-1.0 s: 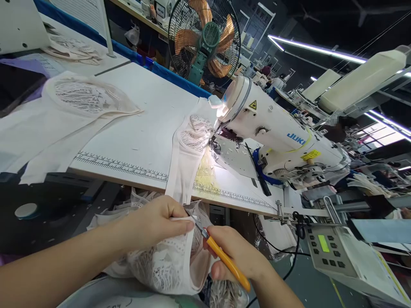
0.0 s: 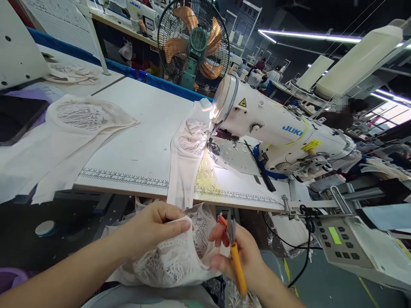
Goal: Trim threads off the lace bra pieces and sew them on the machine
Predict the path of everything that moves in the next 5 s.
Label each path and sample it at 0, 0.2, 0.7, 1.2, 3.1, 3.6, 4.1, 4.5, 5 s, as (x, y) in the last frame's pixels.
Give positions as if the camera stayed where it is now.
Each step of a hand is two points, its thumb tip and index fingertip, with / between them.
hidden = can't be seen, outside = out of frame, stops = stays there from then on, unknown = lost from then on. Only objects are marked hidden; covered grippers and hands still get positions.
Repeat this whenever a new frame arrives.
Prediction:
scissors with red and orange handles: (232, 245) (209, 274) outside (253, 240) (202, 234) (124, 292) (195, 216) (162, 220) (174, 201)
pale pink lace bra: (173, 257) (163, 257) (159, 270) (178, 272) stops
pale pink lace bra: (189, 147) (189, 147) (189, 147) (189, 147) (137, 243) (133, 245) (118, 268) (138, 257) (152, 250)
left hand: (192, 223)/(165, 234) (186, 226)/(182, 233) unknown
right hand: (210, 264)/(215, 247) (199, 279)/(202, 275) outside (250, 244)/(253, 246) (188, 238)/(193, 225) outside (192, 221)/(203, 217) (176, 229)/(185, 221) (182, 209)/(193, 204)

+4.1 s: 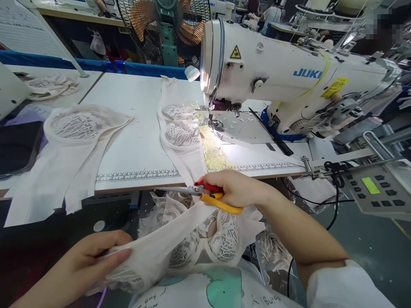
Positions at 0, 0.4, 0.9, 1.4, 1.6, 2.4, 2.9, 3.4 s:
scissors with red and orange handles: (209, 196) (177, 207) (183, 187) (182, 187) (182, 187) (214, 225) (203, 223) hidden
pale pink lace bra: (151, 252) (164, 241) (176, 233) (180, 232) (181, 231) (162, 236) (158, 240) (161, 238)
left hand: (135, 246)/(129, 264) (176, 222)/(180, 216) (185, 211)/(176, 215) (188, 207)/(180, 208) (188, 207)/(179, 207) (173, 204)/(168, 209) (172, 203)/(165, 214) (175, 208)/(170, 218)
right hand: (207, 201)/(217, 196) (192, 212)/(198, 203) (194, 192)/(202, 186) (191, 194)/(202, 186) (196, 194)/(204, 186) (209, 255)/(225, 238) (193, 252)/(214, 230) unknown

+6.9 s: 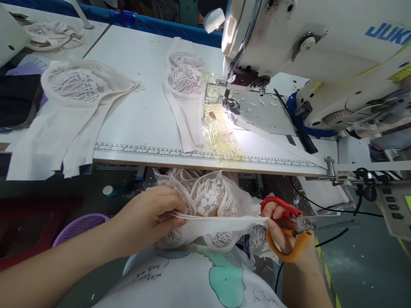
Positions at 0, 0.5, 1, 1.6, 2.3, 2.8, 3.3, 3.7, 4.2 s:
scissors with red and orange handles: (294, 226) (269, 214) (222, 217) (231, 223) (242, 192) (232, 181) (227, 206) (226, 205) hidden
pale pink lace bra: (193, 218) (204, 212) (186, 223) (170, 231) (196, 243) (189, 241) (182, 230) (178, 235) (177, 238)
left hand: (180, 214)/(178, 222) (198, 217)/(195, 226) (178, 209)/(182, 216) (159, 196)/(158, 197) (202, 196)/(210, 170) (206, 197)/(193, 209) (199, 189)/(186, 196) (198, 190)/(189, 194) (199, 190)/(186, 194)
right hand: (265, 217)/(273, 222) (247, 213)/(253, 209) (216, 223)/(217, 222) (214, 226)/(223, 226) (208, 205)/(225, 196) (206, 201)/(220, 187) (222, 242)/(231, 211) (218, 238)/(232, 214) unknown

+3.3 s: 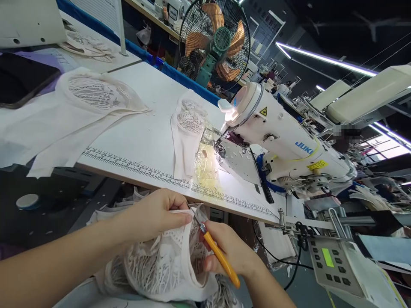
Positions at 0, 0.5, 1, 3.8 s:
scissors with red and orange handles: (209, 240) (209, 239) hidden (231, 229)
pale pink lace bra: (164, 261) (161, 265) (158, 268) (201, 269)
pale pink lace bra: (189, 127) (189, 127) (189, 127) (179, 177)
left hand: (192, 218)/(176, 223) (193, 218)/(180, 222) (193, 219)/(177, 221) (179, 176)/(174, 183)

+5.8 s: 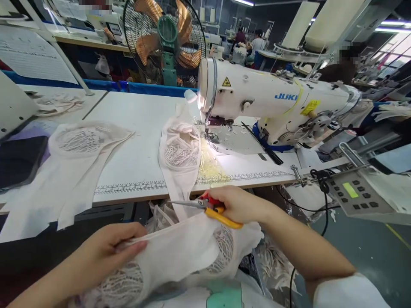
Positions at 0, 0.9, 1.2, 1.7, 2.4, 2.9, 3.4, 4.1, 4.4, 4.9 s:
scissors with red and orange handles: (211, 208) (192, 195) (189, 195) (185, 201) (216, 239) (210, 237) (230, 207) (275, 203) (266, 204) (230, 235)
pale pink lace bra: hidden (176, 245) (176, 243) (175, 245) (173, 252) (172, 253) (187, 248) (178, 249) (183, 256) (186, 259)
right hand: (212, 215)/(220, 211) (194, 209)/(204, 200) (194, 210)/(201, 200) (195, 210)/(200, 200) (208, 266)/(228, 249) (203, 261)/(217, 245) (206, 227)/(215, 213) (251, 210)/(257, 208) (246, 209)/(248, 201) (216, 240)/(221, 235)

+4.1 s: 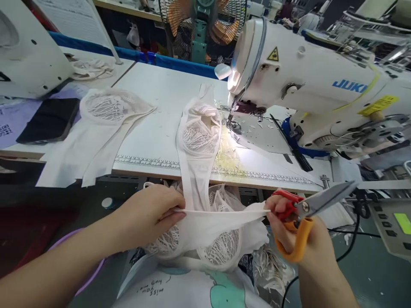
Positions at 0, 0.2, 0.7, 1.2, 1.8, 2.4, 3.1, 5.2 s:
scissors with red and orange handles: (301, 214) (289, 212) (239, 233) (246, 237) (285, 225) (268, 194) (248, 215) (273, 214)
pale pink lace bra: (183, 233) (189, 241) (186, 244) (188, 240) (211, 247) (218, 243) (212, 236) (195, 234)
left hand: (180, 210)/(180, 216) (197, 224)/(191, 235) unknown
right hand: (267, 213)/(276, 213) (262, 211)/(266, 203) (223, 234)/(229, 231) (225, 235)/(238, 237) (253, 232)/(264, 227) (236, 202)/(252, 197) (251, 251)/(252, 225) (259, 214)/(269, 216)

